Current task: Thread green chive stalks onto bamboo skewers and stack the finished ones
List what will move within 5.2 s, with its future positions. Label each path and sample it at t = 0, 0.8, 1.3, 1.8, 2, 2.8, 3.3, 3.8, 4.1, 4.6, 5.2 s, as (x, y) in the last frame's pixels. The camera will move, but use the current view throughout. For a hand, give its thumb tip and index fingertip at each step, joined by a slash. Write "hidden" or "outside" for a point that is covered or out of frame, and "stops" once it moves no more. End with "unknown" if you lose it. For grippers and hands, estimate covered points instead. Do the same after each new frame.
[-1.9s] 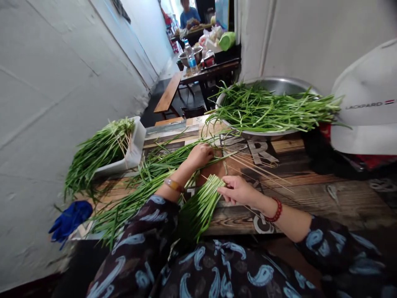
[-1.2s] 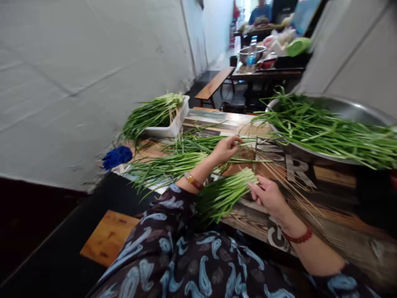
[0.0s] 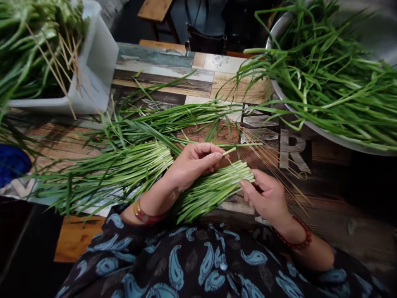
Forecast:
bamboo skewer threaded with chives: (215, 189) (215, 188) (215, 188) (214, 189) (214, 189) (211, 195) (210, 195) (210, 199) (216, 199) (212, 199) (211, 192)
single green chive stalk: (194, 170) (194, 170) (193, 171) (200, 179) (202, 179) hidden hidden hidden hidden hidden hidden
single green chive stalk: hidden hidden hidden hidden hidden (219, 143) (213, 144) (208, 151) (212, 165) (206, 165) (190, 172)
left hand: (227, 155)/(226, 158) (228, 155)/(226, 159) (229, 158)/(226, 163) (232, 168)/(228, 173) (234, 169)/(230, 175) (234, 143)/(237, 143) (235, 133)/(234, 128) (233, 148)/(236, 144) (236, 171)/(242, 170) (228, 164)/(229, 165) (223, 157)/(221, 159)
right hand: (240, 181)/(236, 180) (240, 181)/(236, 181) (239, 180)/(236, 182) (237, 178)/(236, 180) (236, 180)/(234, 177) (236, 189)/(240, 196) (236, 189)/(240, 196) (238, 196)/(242, 205) (238, 198)/(244, 208) (238, 194)/(243, 204) (239, 188)/(243, 197)

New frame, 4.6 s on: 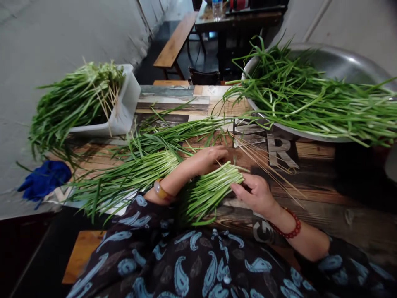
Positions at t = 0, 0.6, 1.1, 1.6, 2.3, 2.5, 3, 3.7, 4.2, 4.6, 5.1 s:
bamboo skewer threaded with chives: (211, 190) (211, 186) (215, 185) (213, 183) (213, 183) (213, 183) (213, 183) (209, 182) (205, 190) (205, 195) (206, 201)
single green chive stalk: (206, 166) (192, 168) (197, 167) (197, 166) (197, 165) (197, 166) (198, 169) (197, 173) hidden hidden hidden
left hand: (224, 164)/(225, 164) (216, 154)/(216, 157) (218, 155)/(221, 158) (219, 155)/(220, 160) (218, 154)/(220, 158) (218, 155)/(220, 159) (220, 158)/(222, 162) (224, 162)/(221, 169) (227, 171)/(226, 170) (227, 177)/(226, 173) (224, 185)/(226, 178)
right hand: (232, 185)/(237, 194) (233, 181)/(238, 189) (233, 180)/(239, 189) (233, 179)/(236, 187) (233, 178)/(236, 186) (233, 178)/(235, 185) (232, 177)/(235, 185) (231, 176)/(233, 181) (234, 178)/(235, 182) (239, 176)/(237, 180) (235, 185)/(238, 189)

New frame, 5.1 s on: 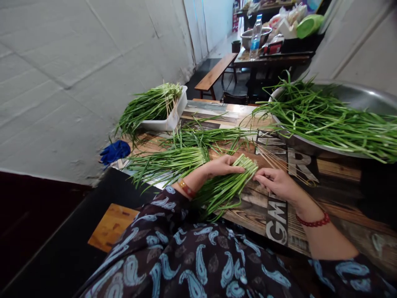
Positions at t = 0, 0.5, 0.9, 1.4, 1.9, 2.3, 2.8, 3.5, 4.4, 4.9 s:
bamboo skewer threaded with chives: (227, 185) (227, 181) (228, 178) (229, 178) (230, 175) (232, 173) stops
single green chive stalk: hidden hidden (217, 134) (218, 136) (216, 155) (218, 156) (220, 156) (219, 156) (220, 159) (222, 158)
left hand: (246, 170)/(247, 170) (223, 134)/(225, 134) (231, 128)/(232, 130) (238, 132)/(234, 130) (239, 147)/(239, 150) (239, 148)/(240, 153) (240, 148)/(240, 152) (239, 149)/(239, 153) (240, 152)/(239, 158) (243, 153)/(242, 161)
right hand: (254, 177)/(256, 183) (252, 178)/(252, 184) (253, 177)/(253, 184) (253, 176)/(254, 183) (255, 172)/(256, 180) (256, 170)/(254, 176) stops

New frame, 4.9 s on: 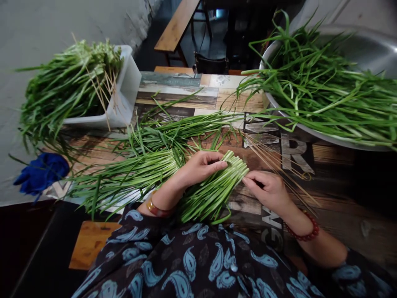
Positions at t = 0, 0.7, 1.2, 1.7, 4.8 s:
bamboo skewer threaded with chives: (217, 185) (208, 199) (205, 276) outside (258, 169)
left hand: (230, 165)/(229, 171) (227, 183)/(227, 178) unknown

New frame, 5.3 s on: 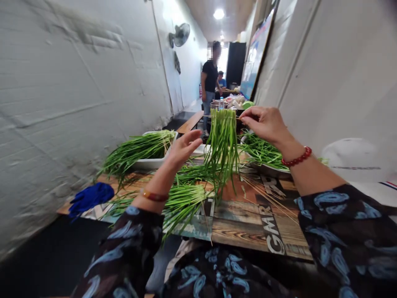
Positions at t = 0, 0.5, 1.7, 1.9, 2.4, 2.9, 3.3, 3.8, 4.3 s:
bamboo skewer threaded with chives: (223, 145) (215, 154) (217, 160) (218, 163) (220, 166) (227, 136) (242, 136) (241, 135) (256, 135)
left hand: (203, 142)/(203, 135) (211, 131)/(211, 137) (213, 140)/(217, 140) (215, 139)/(218, 140) (221, 152)/(222, 150) (198, 148)/(198, 145) (200, 167)/(200, 164) (194, 169)/(196, 166) (195, 171)/(196, 168)
right hand: (242, 119)/(239, 122) (226, 127)/(225, 127) (236, 138)/(233, 141) (229, 141)/(229, 141) (224, 145)/(227, 146) (250, 120)/(249, 122) (260, 126)/(260, 127) (260, 128)/(260, 127) (272, 124)/(274, 121)

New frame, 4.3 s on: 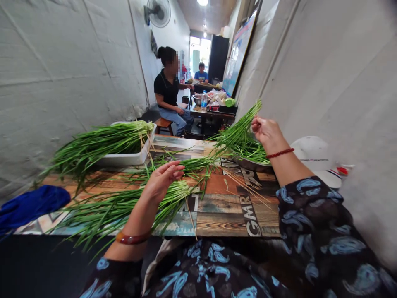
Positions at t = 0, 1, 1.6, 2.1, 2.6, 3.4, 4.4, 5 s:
bamboo skewer threaded with chives: (239, 131) hidden (232, 202) (217, 195) (219, 192) stops
single green chive stalk: hidden hidden hidden hidden (190, 170) (204, 174) stops
left hand: (178, 167)/(179, 163) (193, 150)/(196, 147) (231, 195)/(234, 197) (202, 167)/(203, 168) (204, 166)/(203, 167) (221, 168)/(218, 171) stops

